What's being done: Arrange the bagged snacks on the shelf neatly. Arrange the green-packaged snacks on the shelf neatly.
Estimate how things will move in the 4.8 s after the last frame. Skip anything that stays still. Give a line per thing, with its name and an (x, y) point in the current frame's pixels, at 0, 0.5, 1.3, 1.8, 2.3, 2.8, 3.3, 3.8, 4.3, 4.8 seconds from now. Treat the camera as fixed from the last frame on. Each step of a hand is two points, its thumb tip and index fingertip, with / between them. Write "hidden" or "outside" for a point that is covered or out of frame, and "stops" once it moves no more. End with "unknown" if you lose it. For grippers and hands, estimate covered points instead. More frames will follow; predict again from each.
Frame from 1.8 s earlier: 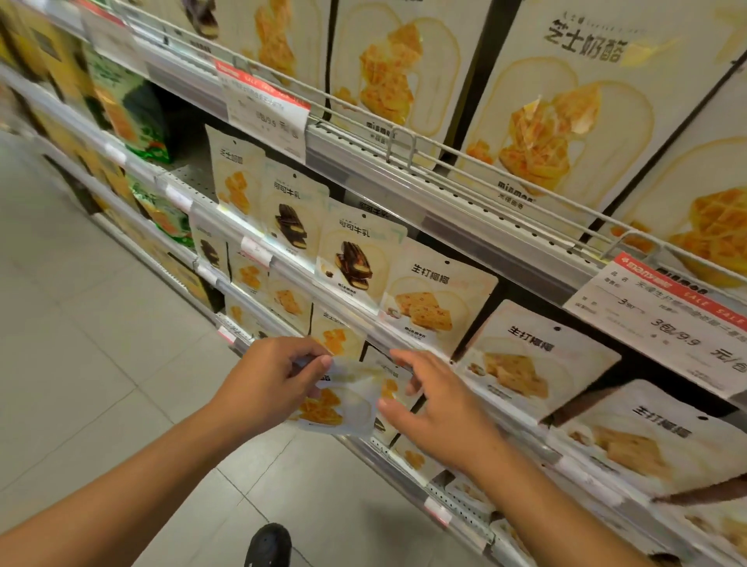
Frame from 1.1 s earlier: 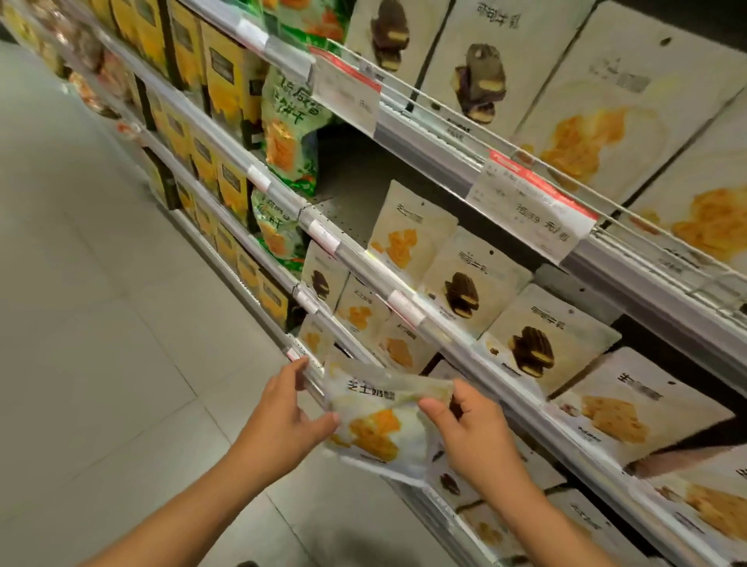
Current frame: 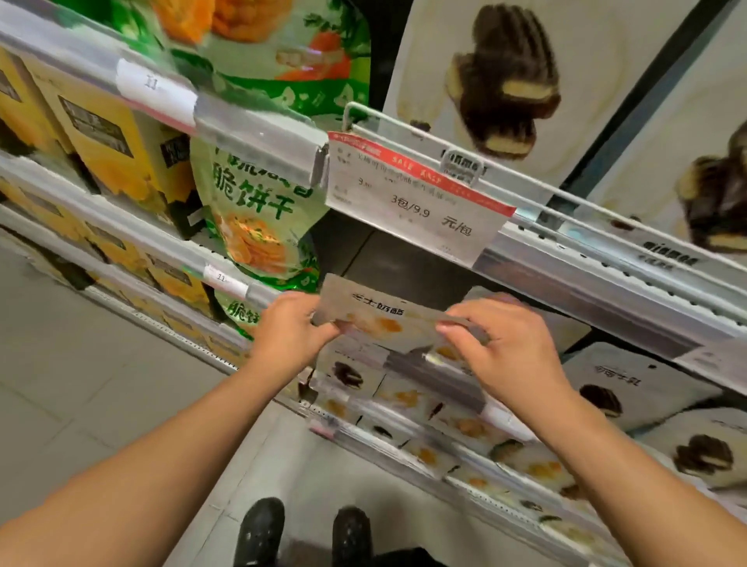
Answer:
white cheese snack pouch: (379, 321) (383, 293) (389, 290) (382, 286) hidden hidden hidden hidden hidden hidden
left hand: (348, 323)/(336, 313) (358, 312)/(343, 307) (351, 316)/(347, 293) (385, 391)/(385, 402) outside outside unknown
right hand: (440, 324)/(441, 323) (440, 288)/(441, 282) (441, 282)/(452, 285) (542, 519)/(546, 496) outside unknown

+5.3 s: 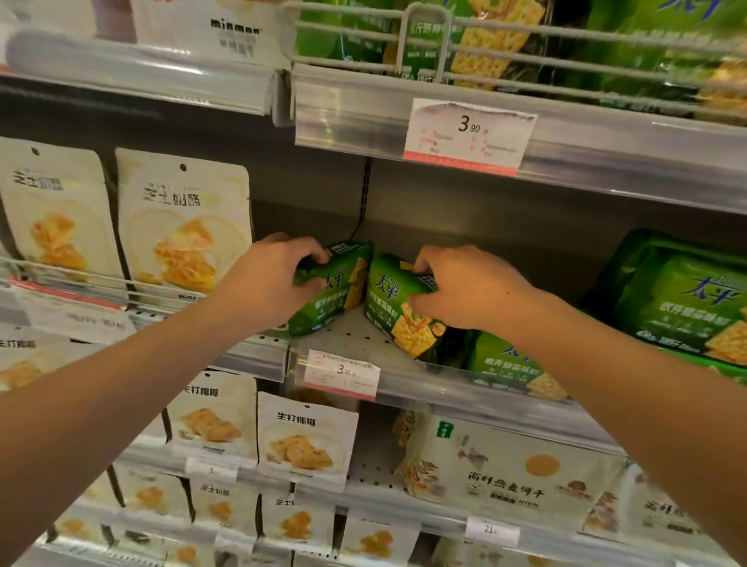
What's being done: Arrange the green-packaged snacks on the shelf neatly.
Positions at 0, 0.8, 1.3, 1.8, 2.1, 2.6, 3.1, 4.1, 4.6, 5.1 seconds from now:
green cracker pack: (329, 286) (379, 276) (401, 274) (402, 265) (402, 265) (402, 265) (402, 265) (402, 265) (402, 265) hidden
green cracker pack: (405, 310) (395, 327) (399, 327) (401, 319) stops
green cracker pack: (341, 32) (341, 32) (341, 32) (341, 32) (341, 32) (359, 43) (354, 61) hidden hidden hidden
green cracker pack: (473, 41) (473, 41) (473, 41) (473, 41) (473, 41) (479, 34) (480, 40) (485, 6) outside outside
left hand: (325, 279)/(327, 255) (356, 269)/(374, 263) (389, 326)/(405, 274) (410, 298)/(429, 219) (385, 90)/(381, 18) outside outside outside outside (692, 148)/(727, 68)
right hand: (409, 300)/(416, 271) (429, 312)/(417, 270) (435, 334)/(421, 277) (427, 330)/(404, 253) (501, 36)/(480, 1) outside outside outside outside outside

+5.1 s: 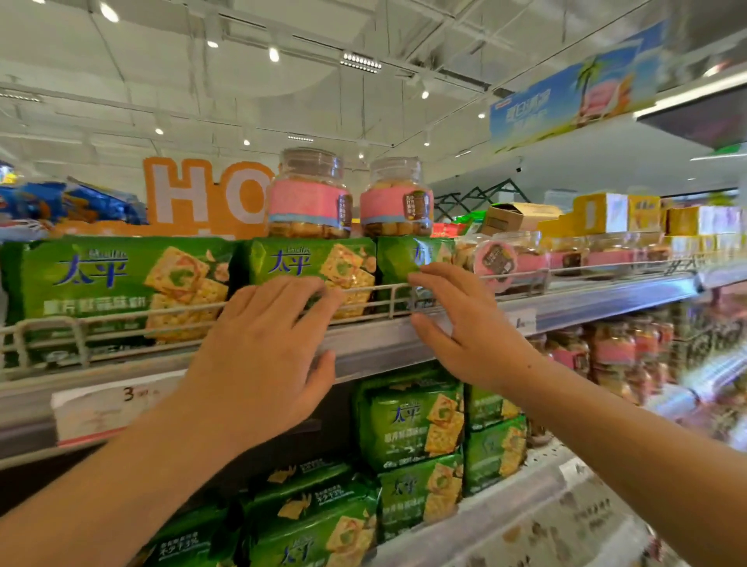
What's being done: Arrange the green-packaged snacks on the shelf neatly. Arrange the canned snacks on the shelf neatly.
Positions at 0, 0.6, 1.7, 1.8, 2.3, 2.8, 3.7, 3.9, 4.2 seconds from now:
pink-label biscuit jar: (309, 196) (309, 196) (319, 201) (323, 198) (506, 188) (680, 279) (584, 229) (562, 240) (551, 259)
pink-label biscuit jar: (397, 200) (397, 200) (401, 202) (403, 199) (583, 221) outside (650, 220) (616, 229) (593, 250)
left hand: (325, 354)/(325, 299) (377, 335)/(328, 298) (350, 162)/(316, 158) (350, 157)/(318, 151) (528, 144)/(495, 123) (721, 259)/(677, 230) (599, 212)/(585, 199) (572, 223)/(567, 210) (563, 240)/(550, 229)
right hand: (415, 313)/(406, 276) (441, 330)/(427, 280) (390, 166)/(402, 164) (394, 164)/(405, 159) (583, 180)/(584, 167) outside (645, 204)/(643, 188) (610, 211)/(608, 199) (590, 232)/(581, 223)

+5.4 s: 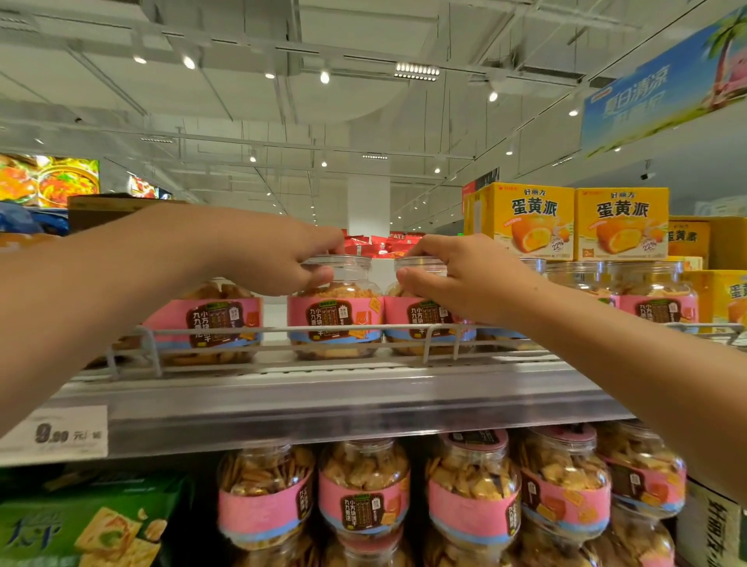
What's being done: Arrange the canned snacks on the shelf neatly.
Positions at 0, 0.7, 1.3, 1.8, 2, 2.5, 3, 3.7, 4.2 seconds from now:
pink-label biscuit jar: hidden (73, 309) (107, 297) (120, 309) (84, 310) (85, 311) (73, 208) (339, 203) (337, 202)
pink-label biscuit jar: (204, 321) (204, 321) (204, 311) (190, 310) (193, 310) (189, 310) (186, 190) (436, 207) (433, 207)
left hand: (333, 278)/(345, 264) (62, 249)/(81, 255) (98, 245)/(101, 262) (123, 240)/(146, 252) (94, 249)/(140, 261) (82, 283)/(142, 259) (87, 169)/(118, 150) (365, 157)/(357, 166) (351, 161)/(353, 167)
right hand: (396, 265)/(407, 251) (168, 254)/(191, 234) (158, 267)/(189, 252) (148, 271)/(194, 264) (160, 269)/(189, 258) (148, 274)/(186, 256) (179, 129)/(208, 141) (406, 162)/(411, 172) (398, 166)/(406, 178)

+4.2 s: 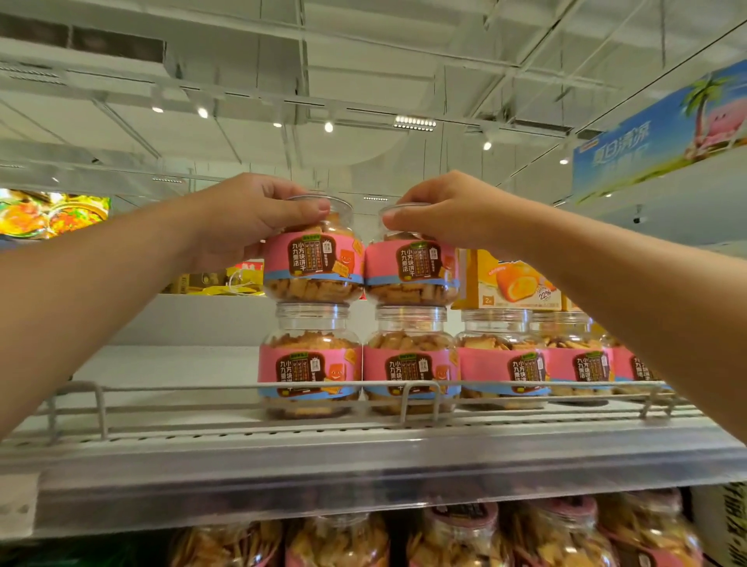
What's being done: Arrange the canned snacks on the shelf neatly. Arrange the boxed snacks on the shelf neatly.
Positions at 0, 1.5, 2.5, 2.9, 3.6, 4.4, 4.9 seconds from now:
pink-label biscuit jar: (314, 251) (351, 250) (351, 250) (351, 250) hidden hidden hidden
pink-label biscuit jar: (412, 257) (557, 250) (557, 250) (557, 250) hidden hidden hidden
yellow custard pie box: (514, 281) (514, 281) (508, 272) (521, 269) (692, 272) outside outside
yellow custard pie box: (589, 283) (589, 283) (588, 274) (612, 271) outside outside outside
left hand: (329, 211)/(334, 216) (629, 448)/(551, 382) (528, 290)/(497, 238) (524, 293)/(520, 233) (700, 309)/(700, 231) outside outside
right hand: (378, 216)/(388, 227) (667, 403)/(655, 382) (597, 277)/(590, 223) (612, 282)/(620, 230) outside outside outside

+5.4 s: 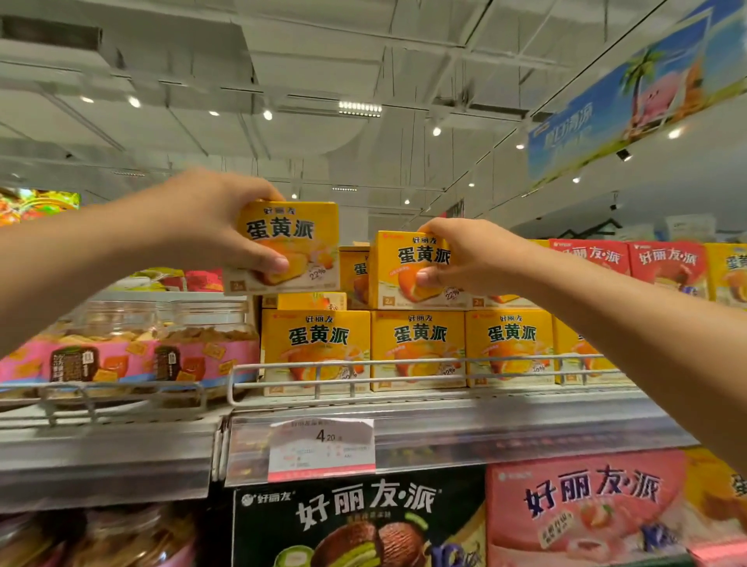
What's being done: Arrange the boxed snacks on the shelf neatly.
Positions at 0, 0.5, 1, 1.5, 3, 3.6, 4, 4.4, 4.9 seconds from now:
yellow custard pie box: (282, 248) (321, 270) (328, 268) (328, 268) (328, 268) hidden hidden hidden hidden
red chocolate pie box: (669, 269) (669, 269) (669, 269) (669, 269) (674, 276) (718, 264) outside outside outside
left hand: (290, 269)/(292, 213) (332, 288)/(332, 242) (380, 261)/(387, 200) (524, 431)/(526, 332) (690, 430)/(614, 345) (680, 426)/(601, 351) outside/(709, 335) outside outside
right hand: (413, 276)/(416, 238) (409, 276)/(415, 233) (420, 283)/(433, 208) (599, 382)/(589, 334) (644, 291)/(647, 226) (692, 285)/(688, 215) outside outside outside

